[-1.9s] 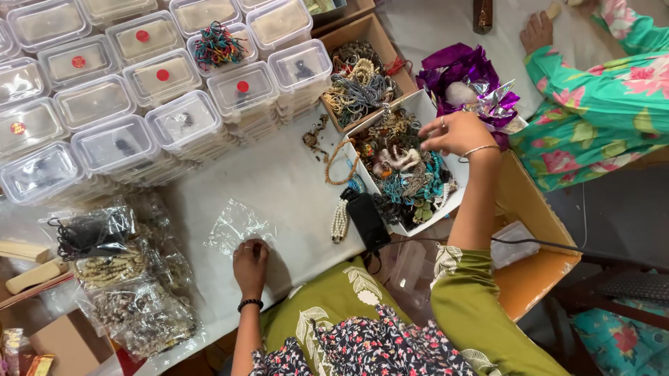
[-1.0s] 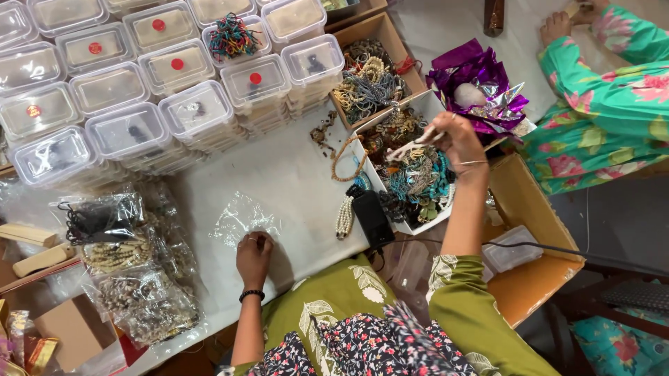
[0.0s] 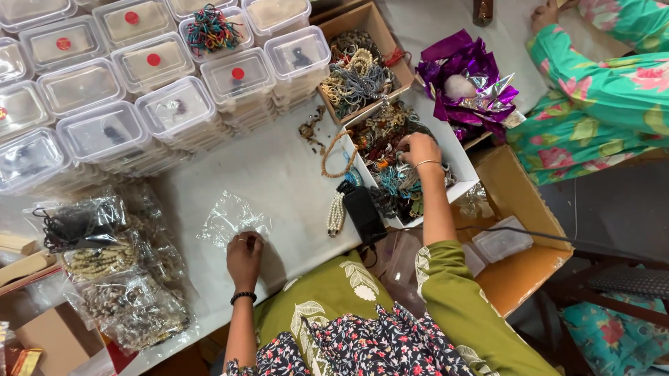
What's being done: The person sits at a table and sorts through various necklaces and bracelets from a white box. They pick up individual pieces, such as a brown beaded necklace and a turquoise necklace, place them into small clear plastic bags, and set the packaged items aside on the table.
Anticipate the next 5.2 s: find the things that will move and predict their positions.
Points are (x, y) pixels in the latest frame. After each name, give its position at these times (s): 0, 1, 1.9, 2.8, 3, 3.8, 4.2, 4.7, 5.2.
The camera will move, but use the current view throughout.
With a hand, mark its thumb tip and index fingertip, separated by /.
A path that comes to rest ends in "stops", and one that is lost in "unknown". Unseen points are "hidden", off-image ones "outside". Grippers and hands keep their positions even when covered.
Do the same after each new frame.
brown beaded necklace: (395, 157) (481, 106) (287, 137) (258, 183) (264, 185) (268, 180) (269, 178) (269, 178) (283, 183)
white bead strand: (403, 157) (460, 128) (298, 168) (271, 180) (271, 181) (245, 207) (380, 158) (395, 159) (395, 159)
small clear plastic bag: (234, 220) (234, 220) (234, 220) (234, 220) (234, 220) (234, 220) (234, 220) (234, 220) (221, 213)
left hand: (259, 239)/(256, 236) (265, 232)/(256, 221) (284, 170)/(290, 164) (229, 181)/(244, 198) (242, 184)/(254, 200) (250, 165)/(273, 153) (256, 201)/(264, 196) (261, 233)/(247, 219) (247, 231)/(237, 217)
right hand: (401, 159)/(400, 147) (584, 86)/(554, 74) (309, 135)/(299, 118) (284, 183)/(283, 174) (279, 177)/(282, 174) (274, 202)/(269, 197) (388, 144)/(386, 139) (273, 173)/(270, 148) (276, 197)/(274, 187)

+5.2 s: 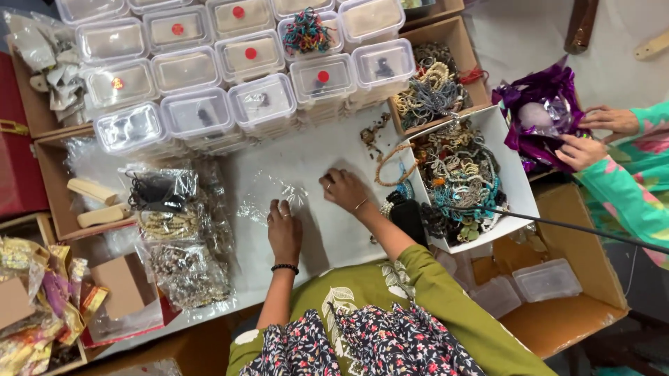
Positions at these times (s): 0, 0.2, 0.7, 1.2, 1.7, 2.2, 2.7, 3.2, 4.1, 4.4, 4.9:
brown beaded necklace: (335, 179) (339, 181) (353, 173) (355, 176) (356, 179) (351, 167) (344, 170) (354, 176) (347, 177) (339, 190) (329, 186)
small clear plastic bag: (272, 196) (256, 203) (246, 213) (258, 223) (269, 203) (272, 199) (259, 197) (263, 196) (263, 196) (268, 207) (242, 219)
left hand: (292, 217)/(286, 203) (292, 217)/(283, 203) (284, 207)/(285, 211) (294, 202)/(294, 198) (308, 201)/(302, 203) (313, 202)/(312, 203) (314, 202)/(312, 204) (317, 201)/(314, 204) (321, 196)/(318, 188) (319, 189)/(319, 187) (312, 192)/(312, 188)
right hand: (324, 190)/(323, 181) (332, 169)/(333, 163) (369, 158)/(354, 152) (371, 155)/(357, 149) (366, 156)/(352, 155) (363, 145)/(344, 142) (356, 154)/(339, 147) (365, 155)/(350, 148) (359, 163)/(346, 160) (347, 174)/(330, 176) (333, 176)/(328, 182)

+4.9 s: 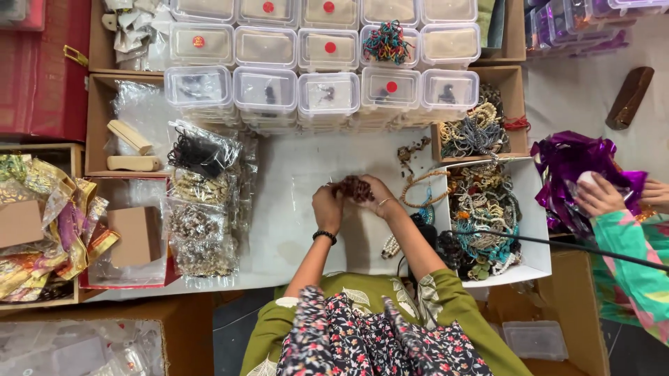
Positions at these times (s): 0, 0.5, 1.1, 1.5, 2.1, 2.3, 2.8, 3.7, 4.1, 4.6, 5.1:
brown beaded necklace: (354, 189) (339, 196) (329, 179) (321, 187) (299, 173) (301, 172) (316, 185) (329, 205) (342, 207) (340, 211) (335, 216)
small clear plastic bag: (316, 190) (308, 187) (307, 170) (305, 175) (301, 173) (302, 174) (316, 185) (330, 200) (345, 200) (336, 201) (334, 212)
left hand: (338, 190)/(339, 186) (331, 191)/(331, 186) (320, 194)/(318, 191) (310, 198)/(314, 200) (308, 203)/(310, 202) (306, 203)/(308, 203) (307, 210)/(304, 201) (332, 211)/(333, 195) (335, 209)/(336, 198) (318, 198)/(330, 201) (316, 207)/(324, 206)
right hand: (357, 180)/(352, 185) (347, 187)/(342, 191) (341, 183)/(338, 178) (341, 209)/(337, 190) (306, 219)/(308, 186) (317, 215)/(322, 183) (341, 205)/(335, 200) (348, 188)/(339, 182) (360, 214)/(352, 185) (360, 196)/(352, 196) (354, 203)/(349, 198)

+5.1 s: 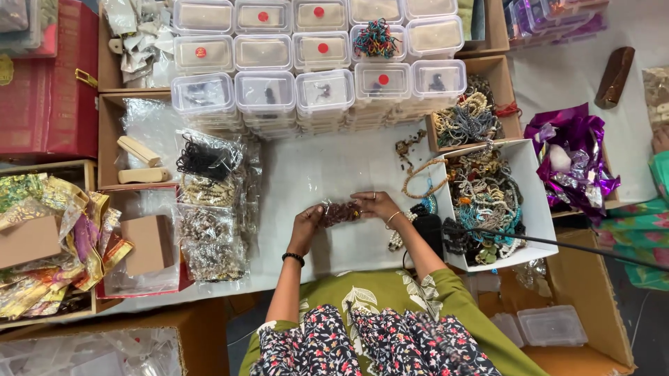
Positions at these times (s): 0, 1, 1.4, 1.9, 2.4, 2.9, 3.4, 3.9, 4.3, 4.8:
brown beaded necklace: (341, 212) (343, 212) (343, 211) (341, 211) (297, 223) (195, 185) (205, 195) stops
small clear plastic bag: (340, 209) (340, 212) (340, 213) (337, 214) (296, 225) (195, 185) (205, 195) stops
left hand: (321, 207)/(329, 207) (327, 219)/(328, 208) (325, 226)/(325, 205) (324, 227)/(322, 204) (286, 243)/(278, 218) (227, 203)/(219, 176) (250, 200)/(240, 181) (172, 170)/(140, 160) (174, 176)/(153, 156) (141, 167)/(146, 159)
right hand: (358, 201)/(352, 197) (363, 204)/(355, 202) (364, 213)/(352, 200) (358, 217)/(351, 202) (346, 210)/(340, 194) (342, 206)/(337, 198) (343, 206)/(338, 199) (345, 206)/(340, 200) stops

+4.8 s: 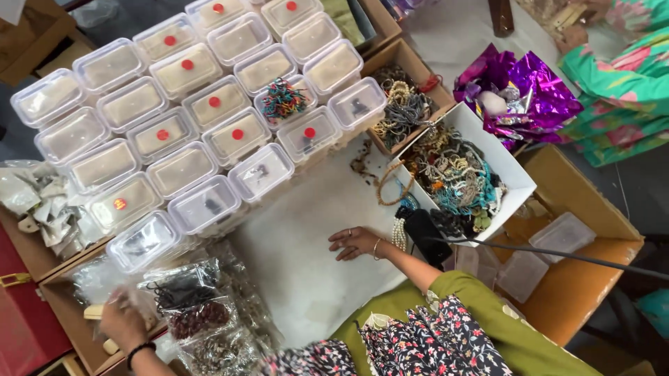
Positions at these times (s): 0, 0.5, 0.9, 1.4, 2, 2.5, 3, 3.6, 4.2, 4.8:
small clear plastic bag: (117, 298) (59, 307) (332, 220) (318, 230) (330, 229) (312, 232) (310, 229) (313, 232) (309, 238) (326, 229)
turquoise necklace: (467, 196) (467, 196) (467, 196) (467, 196) (467, 196) (484, 183) (496, 167) (357, 188) (332, 188) (332, 188)
left hand: (120, 305)/(121, 294) (55, 328)/(52, 335) (333, 248)/(334, 236) (314, 248)/(319, 251) (326, 255)/(326, 245) (318, 259)/(316, 249) (316, 261)/(315, 240) (323, 253)/(322, 250) (329, 248)/(317, 256) (335, 257)/(317, 240)
right hand: (339, 243)/(330, 240) (337, 243)/(328, 240) (338, 241)/(330, 237) (337, 251)/(330, 233) (344, 234)/(340, 230) (465, 208)/(482, 181) (504, 159)/(503, 149) (393, 171)/(385, 157) (328, 235)/(330, 228) (331, 228)/(326, 223)

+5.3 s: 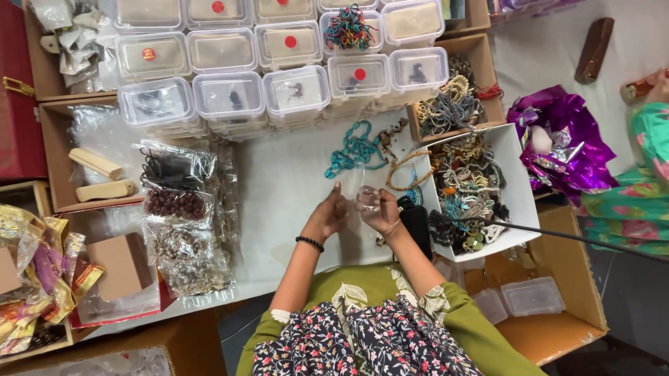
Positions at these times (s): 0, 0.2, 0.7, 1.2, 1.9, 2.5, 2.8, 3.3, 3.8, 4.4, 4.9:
small clear plastic bag: (355, 198) (365, 207) (358, 196) (355, 197) (293, 188) (301, 187) (302, 184) (312, 189) (299, 188) (297, 186) (313, 187)
left hand: (335, 183)/(347, 190) (342, 188)/(353, 190) (336, 190)/(338, 184) (331, 189)/(341, 187) (285, 201)/(251, 196) (325, 221)/(321, 204) (318, 216)/(321, 198) (327, 207)/(318, 208) (313, 204)/(311, 202) (317, 195)/(313, 197) (326, 199)/(322, 195)
right hand: (382, 189)/(377, 193) (389, 193)/(384, 198) (389, 179)/(378, 173) (371, 175)/(370, 174) (375, 166)/(371, 153) (383, 160)/(383, 152) (370, 182)/(366, 181) (329, 202)/(337, 206) (347, 205)/(348, 190) (330, 213)/(319, 197) (332, 191)/(319, 177)

